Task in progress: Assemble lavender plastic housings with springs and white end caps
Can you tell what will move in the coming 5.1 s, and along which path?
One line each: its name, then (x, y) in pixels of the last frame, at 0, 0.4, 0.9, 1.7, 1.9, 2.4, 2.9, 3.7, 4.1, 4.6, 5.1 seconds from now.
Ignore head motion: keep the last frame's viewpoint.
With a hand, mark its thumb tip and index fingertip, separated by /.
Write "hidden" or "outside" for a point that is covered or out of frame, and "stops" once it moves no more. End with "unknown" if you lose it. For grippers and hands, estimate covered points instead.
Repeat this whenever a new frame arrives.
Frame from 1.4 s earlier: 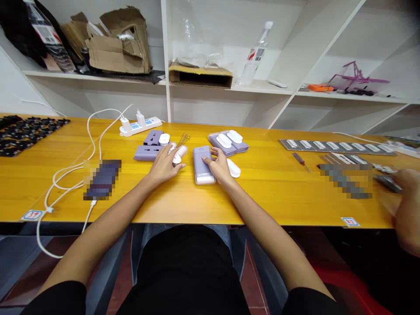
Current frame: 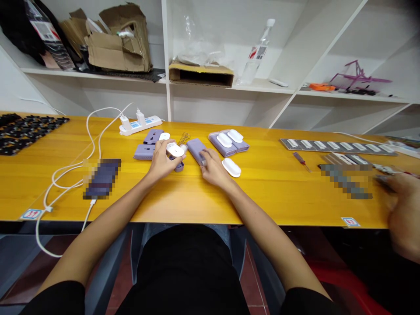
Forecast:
lavender housing with clear end: (198, 152) (201, 151) (201, 151) (201, 151) (199, 150) (201, 145) (178, 151) (172, 151) (173, 152) stops
white oval cap: (231, 167) (231, 167) (231, 167) (231, 167) (231, 167) (231, 167) (231, 167) (222, 164) (214, 159) (210, 155) (212, 155)
white oval cap: (175, 150) (173, 146) (174, 154) (173, 164) (173, 167) (172, 175) (172, 175) (172, 175) (172, 175) (172, 175) hidden
lavender oval end piece: (179, 166) (177, 164) (187, 170) (191, 171) (195, 173) stops
left hand: (182, 157)/(176, 142) (180, 147)/(177, 141) (178, 141)/(180, 151) (185, 161)/(180, 167) (186, 161)/(180, 166) (182, 152)/(180, 154) (188, 161)/(191, 147) (183, 149)/(183, 147) (183, 150)/(182, 146) (183, 150)/(185, 148) (183, 149)/(186, 149)
right hand: (201, 167)/(195, 153) (183, 179)/(175, 172) (185, 176)/(193, 177) (194, 162)/(193, 162) (200, 161)/(201, 152) (213, 144)/(209, 147) (202, 148)/(192, 155) (219, 169)/(219, 158) (212, 158)/(212, 151) (209, 153)/(202, 143) (214, 147)/(207, 140)

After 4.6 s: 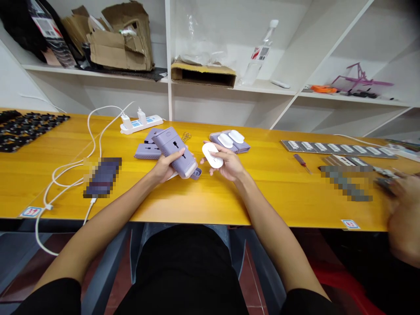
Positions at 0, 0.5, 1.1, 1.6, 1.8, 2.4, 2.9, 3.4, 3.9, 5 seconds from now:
lavender housing with clear end: (176, 152) (177, 153) (179, 154) (180, 155) (181, 155) (180, 155) (179, 153) (177, 150) (177, 150) (186, 158)
white oval cap: (212, 155) (214, 156) (209, 153) (202, 154) (204, 152) (196, 157) (195, 158) (193, 158) (193, 158) (203, 158)
left hand: (184, 149)/(186, 148) (184, 149)/(187, 148) (183, 154)/(190, 151) (185, 161)/(194, 153) (187, 163)/(196, 152) (194, 168)/(196, 152) (193, 165)/(193, 148) (192, 162)/(191, 151) (197, 167)/(192, 157) (177, 149)/(197, 151)
right hand: (210, 153)/(204, 143) (215, 147)/(208, 140) (205, 155)/(204, 145) (197, 161)/(198, 152) (198, 160)/(198, 148) (200, 159)/(199, 151) (199, 162)/(196, 162) (194, 164)/(192, 162) (193, 163)/(194, 165) (205, 155)/(205, 161)

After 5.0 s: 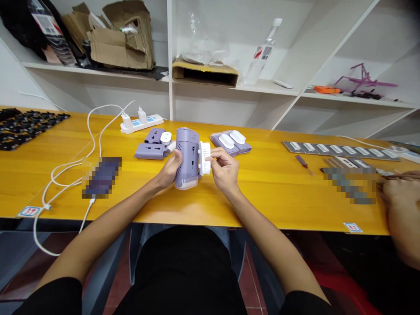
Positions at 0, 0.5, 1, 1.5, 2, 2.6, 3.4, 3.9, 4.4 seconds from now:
lavender housing with clear end: (187, 158) (189, 158) (190, 159) (191, 160) (189, 158) (183, 151) (183, 150) (187, 157) (190, 152)
white oval cap: (205, 158) (204, 158) (204, 156) (203, 157) (202, 158) (194, 148) (190, 142) (197, 149) (200, 147)
left hand: (178, 149)/(198, 151) (187, 151)/(199, 151) (193, 156)/(198, 149) (190, 159)/(200, 150) (190, 153)/(196, 146) (184, 148)/(184, 138) (196, 160)/(188, 142) (200, 173)/(187, 138) (202, 185)/(202, 145)
right hand: (207, 155)/(206, 161) (206, 155)/(205, 161) (208, 155)/(206, 160) (206, 156)/(205, 162) (205, 157)/(203, 163) (195, 171)/(201, 154) (194, 163)/(204, 143) (199, 165)/(198, 145) (205, 161)/(199, 144)

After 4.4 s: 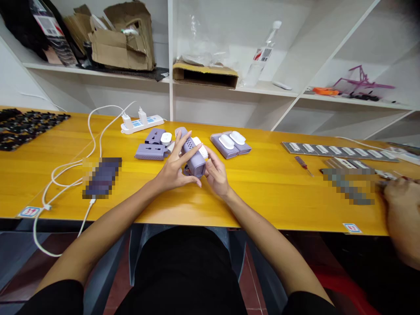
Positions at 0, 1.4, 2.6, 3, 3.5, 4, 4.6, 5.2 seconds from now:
lavender housing with clear end: (190, 153) (206, 154) (211, 145) stops
white oval cap: (200, 148) (209, 149) (212, 141) stops
lavender oval end piece: (194, 175) (194, 175) (192, 173) (197, 167) (191, 159) (184, 153) (180, 151) (189, 154)
left hand: (202, 186)/(202, 145) (197, 183)/(200, 172) (190, 164)/(179, 162) (193, 173)/(182, 165) (192, 165)/(191, 153) (184, 158)/(191, 147) (181, 153)/(181, 142) (188, 156)/(186, 144)
right hand: (206, 161)/(200, 145) (206, 162)/(211, 145) (192, 170)/(192, 160) (197, 173)/(194, 161) (193, 167)/(193, 159) (197, 162)/(197, 159) (196, 162)/(196, 160) (194, 161)/(196, 162)

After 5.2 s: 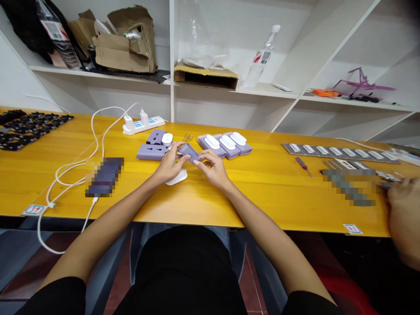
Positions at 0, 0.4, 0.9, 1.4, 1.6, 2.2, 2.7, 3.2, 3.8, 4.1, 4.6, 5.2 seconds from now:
white oval cap: (177, 178) (177, 178) (177, 178) (177, 178) (177, 178) (182, 174) (182, 168) (179, 165) (185, 159) (190, 162) (205, 156) (213, 153)
lavender oval end piece: (190, 154) (197, 159) (194, 163) stops
small lavender insert: (179, 165) (178, 165) (177, 164) (184, 155) (189, 160) hidden hidden hidden hidden hidden (208, 166) (208, 166)
left hand: (189, 156)/(187, 145) (175, 166)/(174, 163) (173, 166)/(174, 164) (180, 156)/(185, 155) (188, 162)/(193, 159) (188, 180)/(187, 170) (184, 170)/(187, 166) (185, 159)/(187, 155) (187, 157)/(184, 153) (194, 163)/(189, 157) (171, 152)/(169, 148) (175, 163)/(165, 155)
right hand: (195, 162)/(197, 163) (200, 165)/(200, 165) (200, 169)/(199, 169) (197, 166)/(196, 159) (195, 162)/(193, 161) (206, 166)/(201, 168) (206, 166)/(200, 162) (206, 169)/(201, 164) (205, 166)/(198, 158) (193, 169)/(190, 161) (206, 156)/(206, 151) (214, 152)/(214, 148)

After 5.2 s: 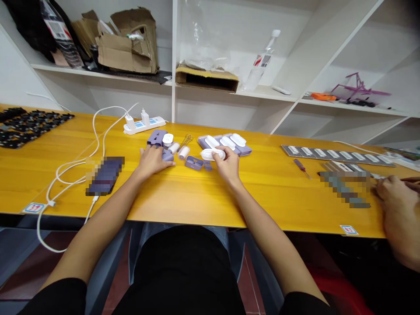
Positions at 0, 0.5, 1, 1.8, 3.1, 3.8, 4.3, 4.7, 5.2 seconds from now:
white oval cap: (213, 154) (216, 165) (218, 174) hidden (215, 174) stops
lavender slotted housing: (157, 155) (170, 154) (184, 150) (209, 144) (209, 145) (211, 144) (211, 144) (211, 145) (194, 179)
small white cylinder: (184, 153) (184, 153) (184, 153) (184, 152) (197, 156) stops
bunch of metal springs: (187, 140) (187, 140) (187, 140) (187, 140) (185, 143) (184, 153) (184, 159) (184, 158) (178, 146)
left hand: (175, 163)/(165, 155) (174, 138)/(170, 135) unknown

